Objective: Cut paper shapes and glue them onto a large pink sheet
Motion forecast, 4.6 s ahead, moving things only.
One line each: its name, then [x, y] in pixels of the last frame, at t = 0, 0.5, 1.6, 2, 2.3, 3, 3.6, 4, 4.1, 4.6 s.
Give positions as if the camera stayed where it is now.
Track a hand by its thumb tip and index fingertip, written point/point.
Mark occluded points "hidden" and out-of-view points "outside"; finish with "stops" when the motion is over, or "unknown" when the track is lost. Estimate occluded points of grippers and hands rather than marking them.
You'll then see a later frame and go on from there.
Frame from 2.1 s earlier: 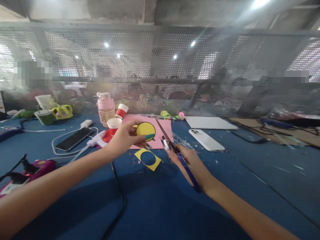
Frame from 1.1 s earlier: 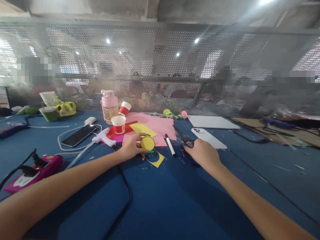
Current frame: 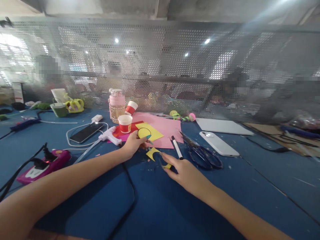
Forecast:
yellow paper circle: [144, 133] [149, 139] [156, 155] [157, 155] [157, 155] [157, 155] [147, 135] hidden hidden hidden
yellow paper scrap with round hole: [158, 157] [178, 137] [163, 126] stops
yellow rectangular paper: [151, 131] [151, 131] [145, 131] [146, 132] [146, 131] [145, 130] [147, 128] [147, 130] stops
left hand: [150, 137]/[145, 135] [152, 145]/[150, 139] [159, 166]/[159, 150] [159, 165]/[159, 150] [159, 165]/[159, 149] [159, 165]/[159, 150] [150, 140]/[147, 131] [143, 141]/[140, 131] stops
right hand: [165, 166]/[158, 153] [188, 137]/[182, 130] [148, 140]/[150, 124] [148, 139]/[148, 125] [148, 139]/[148, 126] [148, 138]/[147, 126] [147, 140]/[150, 130] [145, 139]/[148, 128] [145, 138]/[148, 130] [147, 143]/[150, 136]

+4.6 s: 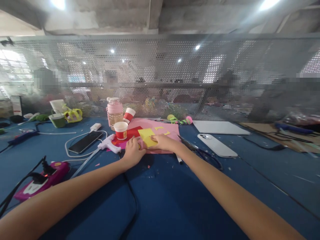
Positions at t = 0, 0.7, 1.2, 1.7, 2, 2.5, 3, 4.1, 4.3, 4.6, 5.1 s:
yellow paper circle: hidden hidden [150, 145] [152, 155] [151, 153] [156, 153] [163, 152] hidden hidden hidden hidden
yellow rectangular paper: [148, 137] [148, 136] [148, 135] [158, 133] [164, 131] [171, 132] stops
left hand: [143, 149]/[140, 139] [146, 151]/[144, 139] [148, 152]/[149, 141] [155, 162]/[158, 144] [152, 155]/[149, 142] [139, 144]/[141, 140] [140, 143]/[141, 139] [151, 148]/[143, 135] [143, 140]/[137, 133] [144, 144]/[141, 138] [140, 136]/[138, 134]
right hand: [147, 149]/[150, 141] [152, 146]/[152, 143] [151, 148]/[153, 143] [158, 141]/[159, 133] [161, 140]/[162, 133] [146, 167]/[141, 148] [152, 165]/[149, 151] [160, 158]/[168, 146] [160, 157]/[167, 146] [160, 158]/[168, 147] [158, 160]/[160, 147]

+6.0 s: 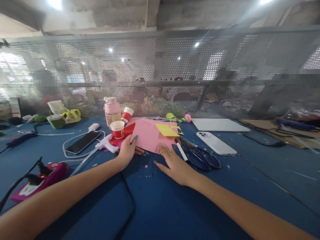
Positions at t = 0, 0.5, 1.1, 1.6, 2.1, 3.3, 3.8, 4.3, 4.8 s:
yellow paper circle: hidden hidden [159, 152] [162, 153] [165, 154] stops
pink paper sheet: [151, 135] [152, 133] [149, 133] [150, 132] [146, 127] [149, 133] [150, 135] [155, 132] [163, 136]
left hand: [136, 139]/[139, 137] [143, 141]/[143, 143] [134, 137]/[134, 138] [141, 140]/[142, 137] [136, 135]/[137, 132] [152, 144]/[149, 138] [152, 144]/[149, 137] [156, 149]/[153, 140] [153, 147]/[146, 127]
right hand: [154, 162]/[155, 146] [154, 162]/[155, 148] [154, 163]/[153, 147] [154, 163]/[153, 148] [153, 162]/[154, 146] [183, 130]/[176, 140] [173, 136]/[166, 142] [171, 138]/[170, 136] [170, 144]/[168, 141]

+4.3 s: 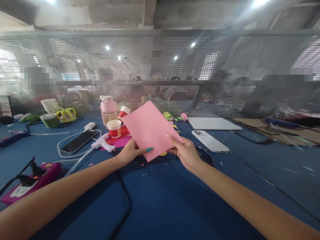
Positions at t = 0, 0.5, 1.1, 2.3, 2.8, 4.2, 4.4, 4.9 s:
blue-handled scissors: [203, 155] [197, 153] [192, 152] [195, 141] [204, 140] [189, 156] [188, 156] hidden
pink paper sheet: [151, 131] [159, 135] [147, 125] [144, 111] [144, 117] stops
left hand: [153, 148]/[149, 139] [150, 146]/[143, 126] [143, 139]/[141, 130] [135, 125]/[133, 108] [135, 127]/[133, 114] [137, 129]/[130, 108] [137, 129]/[132, 108] [138, 129]/[133, 110]
right hand: [168, 136]/[166, 135] [166, 142]/[164, 140] [182, 155]/[189, 149] [192, 145]/[190, 145] [205, 123]/[197, 150] [193, 156]/[184, 165] [194, 156]/[185, 165] unknown

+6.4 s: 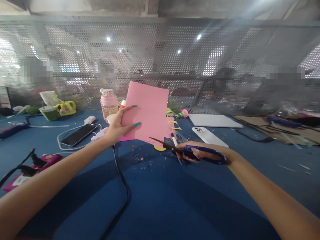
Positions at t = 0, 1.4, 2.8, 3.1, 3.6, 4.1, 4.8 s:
right hand: [194, 153]/[181, 160] [189, 153]/[186, 162] [178, 160]/[187, 161] [178, 159]/[187, 161] [179, 158]/[188, 161] [179, 161]/[188, 161] [181, 158]/[180, 163]

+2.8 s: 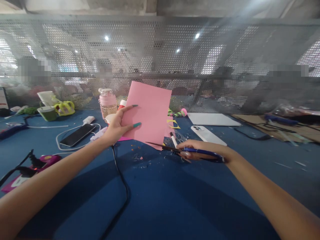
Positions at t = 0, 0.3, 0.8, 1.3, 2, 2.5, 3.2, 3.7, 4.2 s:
blue-handled scissors: [184, 151] [184, 151] [184, 151] [184, 151] [180, 152] [180, 152] [180, 152] [180, 152] [176, 148]
right hand: [178, 158]/[186, 160] [177, 158]/[186, 160] [178, 157]/[187, 159] [178, 160]/[187, 159] [179, 157]/[179, 162] [181, 156]/[181, 162] [174, 158]/[182, 160] [174, 158]/[182, 160] [171, 155]/[175, 156]

